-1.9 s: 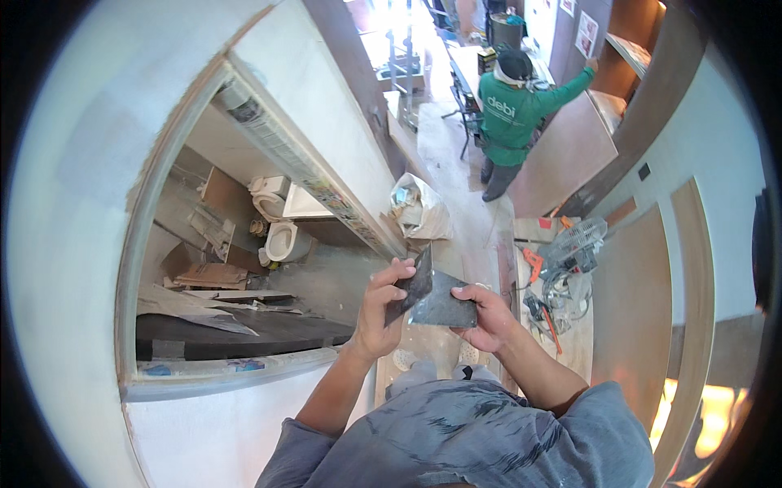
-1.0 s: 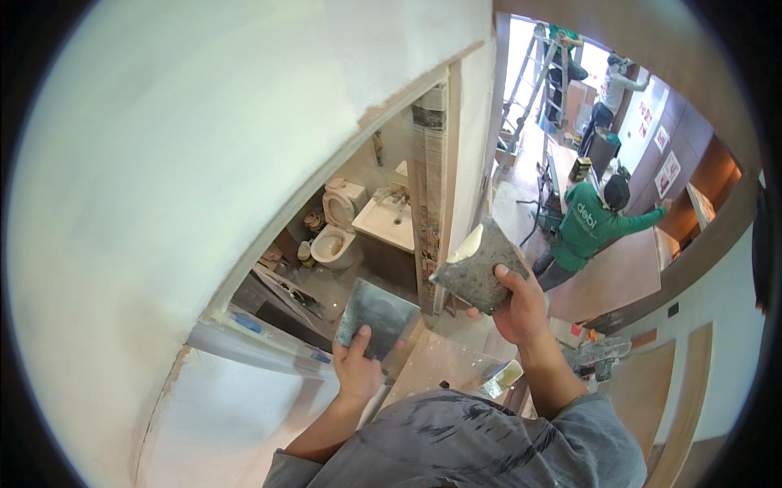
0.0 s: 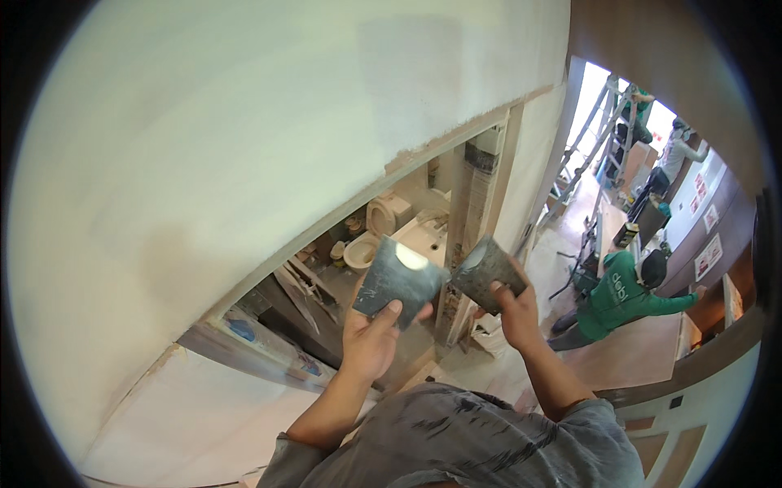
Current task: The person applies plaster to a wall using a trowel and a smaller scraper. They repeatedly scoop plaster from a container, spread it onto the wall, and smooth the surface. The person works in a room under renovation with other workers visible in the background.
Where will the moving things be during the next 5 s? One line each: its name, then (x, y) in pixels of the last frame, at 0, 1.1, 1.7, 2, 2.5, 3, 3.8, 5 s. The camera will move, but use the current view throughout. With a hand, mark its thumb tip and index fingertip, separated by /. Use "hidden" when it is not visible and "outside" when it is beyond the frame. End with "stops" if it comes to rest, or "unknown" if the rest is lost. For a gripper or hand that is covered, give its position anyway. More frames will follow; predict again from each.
bluish steel scraper blade: (398, 282) (396, 328) (378, 340) (357, 332) (342, 321) (366, 302) (346, 324) (338, 331)
dark speckled steel scraper blade: (489, 276) (521, 121) (500, 32) (466, 33) (301, 71) (437, 340) (502, 18) (371, 78)
left hand: (395, 299)/(390, 263) (383, 343)/(402, 324) (373, 350)/(385, 329) (351, 346)/(353, 330) (333, 327)/(341, 314) (332, 306)/(347, 273) (334, 329)/(331, 306) (324, 335)/(326, 320)
right hand: (491, 289)/(484, 264) (520, 134)/(516, 125) (498, 45)/(503, 30) (472, 50)/(480, 26) (310, 117)/(332, 43) (421, 325)/(409, 314) (508, 34)/(506, 18) (397, 105)/(404, 55)

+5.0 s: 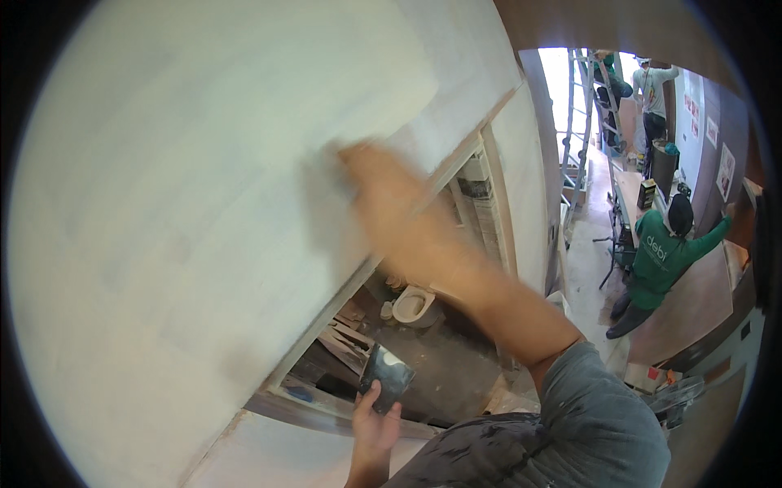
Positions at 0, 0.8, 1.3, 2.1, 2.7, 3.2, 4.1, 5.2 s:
bluish steel scraper blade: (386, 378) (374, 379) (386, 339) (411, 335) (401, 353) (392, 360) (393, 340) (400, 361)
dark speckled steel scraper blade: (338, 171) (335, 174) (441, 279) (447, 334) (461, 100) (429, 114) (451, 327) (465, 103)
left hand: (374, 384)/(374, 371) (361, 384)/(364, 375) (371, 351)/(374, 329) (404, 355)/(419, 340) (400, 367)/(392, 346) (395, 372)/(381, 350) (365, 346)/(383, 328) (395, 371)/(405, 345)
right hand: (365, 186)/(357, 142) (350, 210)/(355, 148) (439, 295)/(425, 257) (456, 332)/(443, 327) (469, 110)/(468, 102) (439, 130)/(436, 103) (434, 333)/(418, 301) (472, 117)/(470, 105)

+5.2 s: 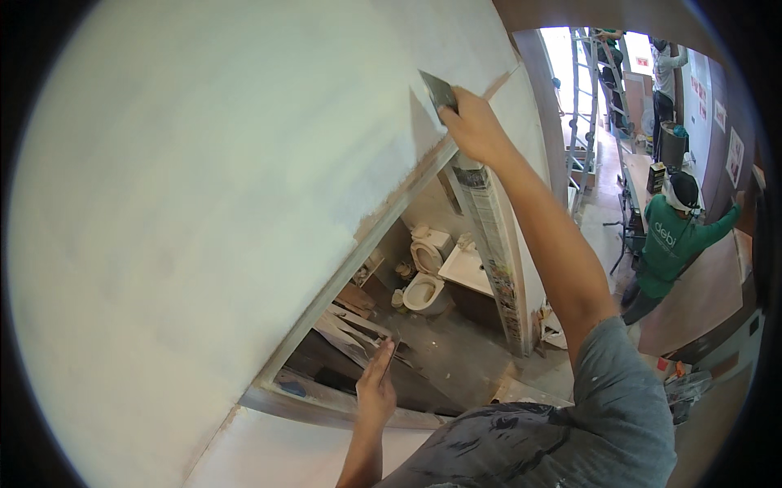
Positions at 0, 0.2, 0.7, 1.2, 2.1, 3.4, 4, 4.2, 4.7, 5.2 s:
bluish steel scraper blade: (389, 359) (388, 361) (382, 362) (361, 365) (390, 337) (374, 347) (365, 348) (370, 347) (392, 352) (394, 360)
dark speckled steel scraper blade: (440, 95) (424, 78) (369, 124) (275, 278) (427, 333) (339, 203) (385, 317) (413, 357) (425, 350) (459, 139)
left hand: (384, 368)/(392, 343) (384, 375)/(389, 351) (379, 375)/(381, 354) (365, 361)/(358, 342) (385, 353)/(397, 330) (373, 359)/(369, 337) (350, 355)/(361, 338) (358, 353)/(371, 336) (397, 366)/(400, 359) (393, 371)/(399, 348)
right hand: (447, 109)/(446, 97) (432, 94)/(431, 81) (375, 150)/(378, 115) (316, 293)/(285, 243) (432, 334)/(419, 328) (349, 232)/(352, 170) (392, 341)/(358, 307) (413, 353)/(380, 337) (431, 350)/(416, 342) (465, 152)/(461, 127)

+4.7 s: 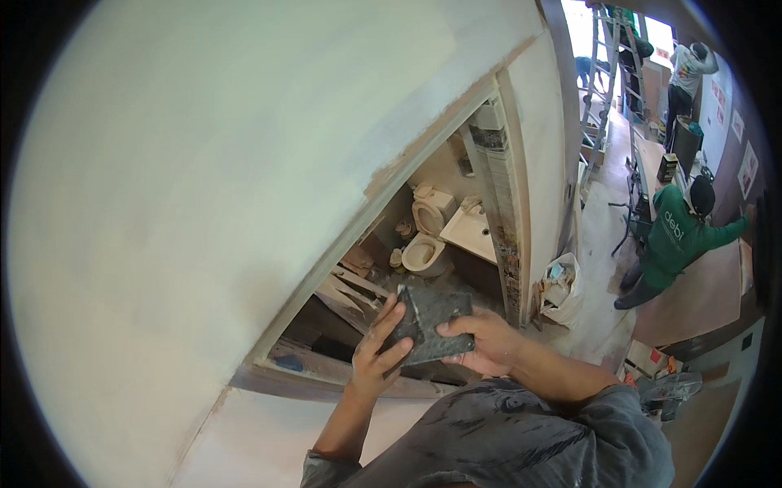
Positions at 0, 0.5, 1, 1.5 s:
dark speckled steel scraper blade: (439, 325) (490, 93) (470, 68) (382, 149)
left hand: (406, 340)/(412, 335) (399, 341)/(407, 318) stops
right hand: (446, 326)/(429, 314) (497, 107)/(494, 81) (472, 80)/(466, 57) (387, 188)/(398, 120)

